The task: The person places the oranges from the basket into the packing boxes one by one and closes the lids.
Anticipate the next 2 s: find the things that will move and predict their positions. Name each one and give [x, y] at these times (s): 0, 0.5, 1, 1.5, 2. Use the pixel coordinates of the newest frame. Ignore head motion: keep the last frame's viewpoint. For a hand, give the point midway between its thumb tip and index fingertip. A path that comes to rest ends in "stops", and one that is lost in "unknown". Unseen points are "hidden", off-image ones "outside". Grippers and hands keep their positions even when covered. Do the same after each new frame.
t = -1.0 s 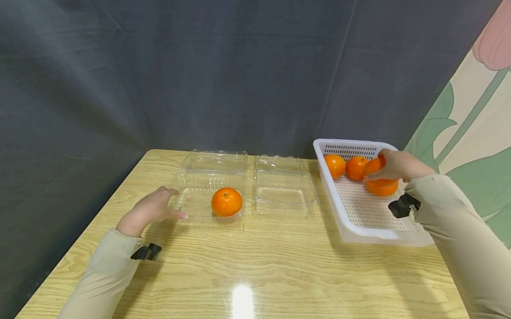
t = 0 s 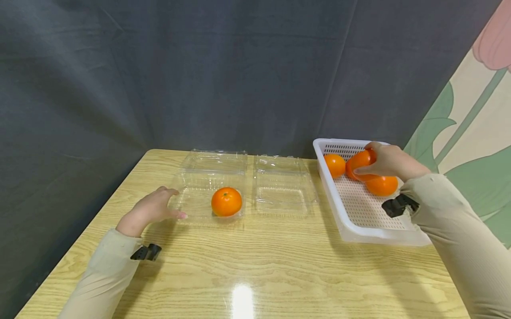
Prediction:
orange: [362, 163] [353, 161] [347, 160] [341, 160] [333, 162]
right hand: [366, 162] [356, 159] [350, 159] [343, 160] [334, 160]

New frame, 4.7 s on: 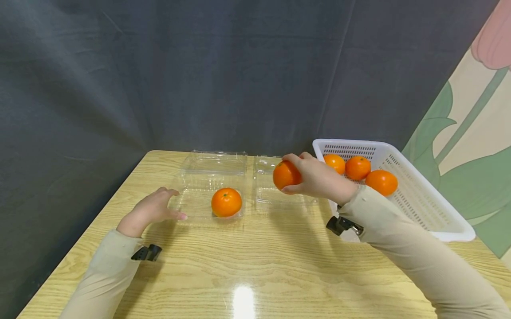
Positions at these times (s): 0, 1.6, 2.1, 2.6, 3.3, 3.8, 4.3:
orange: [287, 175] [258, 186] [248, 188] [238, 191] [225, 195] [215, 198] [208, 198]
right hand: [289, 176] [259, 187] [248, 191] [239, 193] [226, 196] [216, 199] [207, 199]

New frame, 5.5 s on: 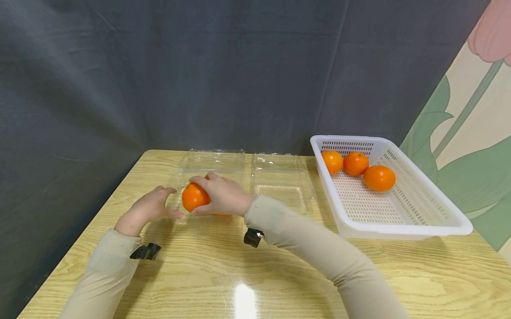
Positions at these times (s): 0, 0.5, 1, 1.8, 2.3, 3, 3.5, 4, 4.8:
right hand: [196, 198] [193, 198] [192, 199] [191, 201] [192, 200] [195, 200] [200, 197] [212, 199] [254, 183]

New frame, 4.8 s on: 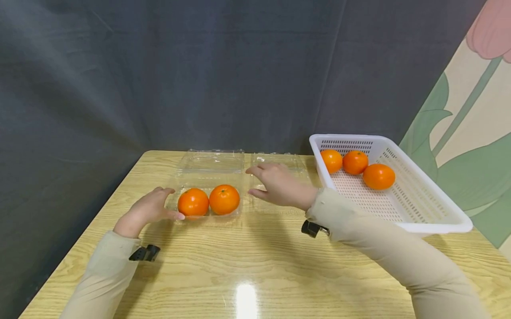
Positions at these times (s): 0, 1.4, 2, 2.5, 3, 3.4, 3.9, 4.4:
right hand: [253, 183] [350, 147] [370, 157] [377, 167] [377, 173] [377, 176] unknown

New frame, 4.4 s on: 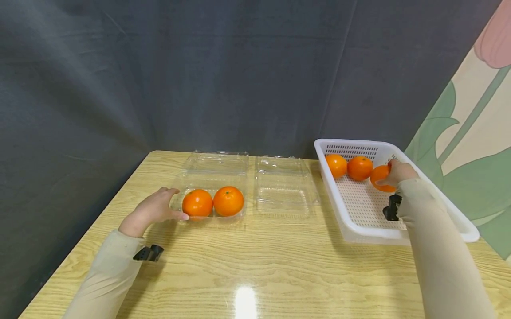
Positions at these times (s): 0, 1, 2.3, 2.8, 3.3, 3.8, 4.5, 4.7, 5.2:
orange: [383, 178] [383, 169] [377, 162] [373, 159] [369, 157] [364, 156] [358, 156] [356, 157] [349, 158]
right hand: [389, 176] [389, 167] [384, 161] [380, 158] [376, 156] [371, 154] [364, 156] [363, 156] [356, 156]

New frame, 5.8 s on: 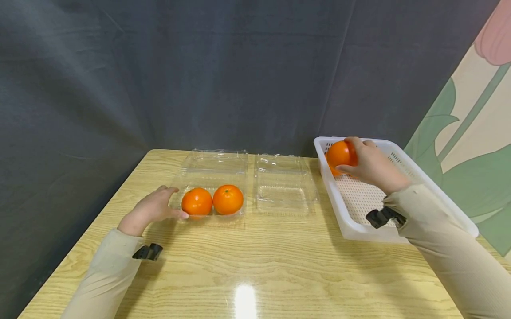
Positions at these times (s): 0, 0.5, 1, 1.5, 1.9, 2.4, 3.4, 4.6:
orange: [341, 156] [335, 157] [329, 159] [324, 160] [319, 161] [312, 162] [300, 165] [287, 168]
right hand: [347, 154] [340, 156] [335, 158] [329, 160] [324, 161] [318, 162] [304, 165] [290, 168]

